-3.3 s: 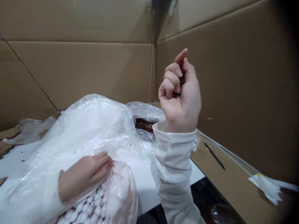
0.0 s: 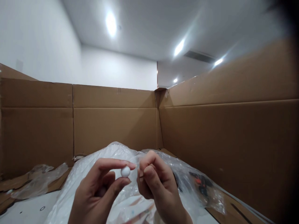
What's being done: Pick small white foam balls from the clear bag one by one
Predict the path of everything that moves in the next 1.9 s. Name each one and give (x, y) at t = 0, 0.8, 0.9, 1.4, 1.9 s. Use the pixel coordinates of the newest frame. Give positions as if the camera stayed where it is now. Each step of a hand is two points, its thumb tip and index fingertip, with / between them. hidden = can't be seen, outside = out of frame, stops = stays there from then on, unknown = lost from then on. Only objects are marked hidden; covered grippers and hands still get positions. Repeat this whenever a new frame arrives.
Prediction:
right hand: (146, 167)/(144, 178) (138, 165)/(136, 172) (137, 166)/(134, 173) (134, 162)/(123, 170) (130, 165)/(124, 184)

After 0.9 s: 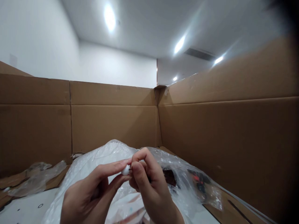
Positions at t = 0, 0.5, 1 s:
left hand: (124, 178)/(123, 168) (120, 172)/(124, 163) (121, 178)/(125, 169)
right hand: (134, 164)/(132, 172) (131, 160)/(120, 168) (128, 163)/(121, 183)

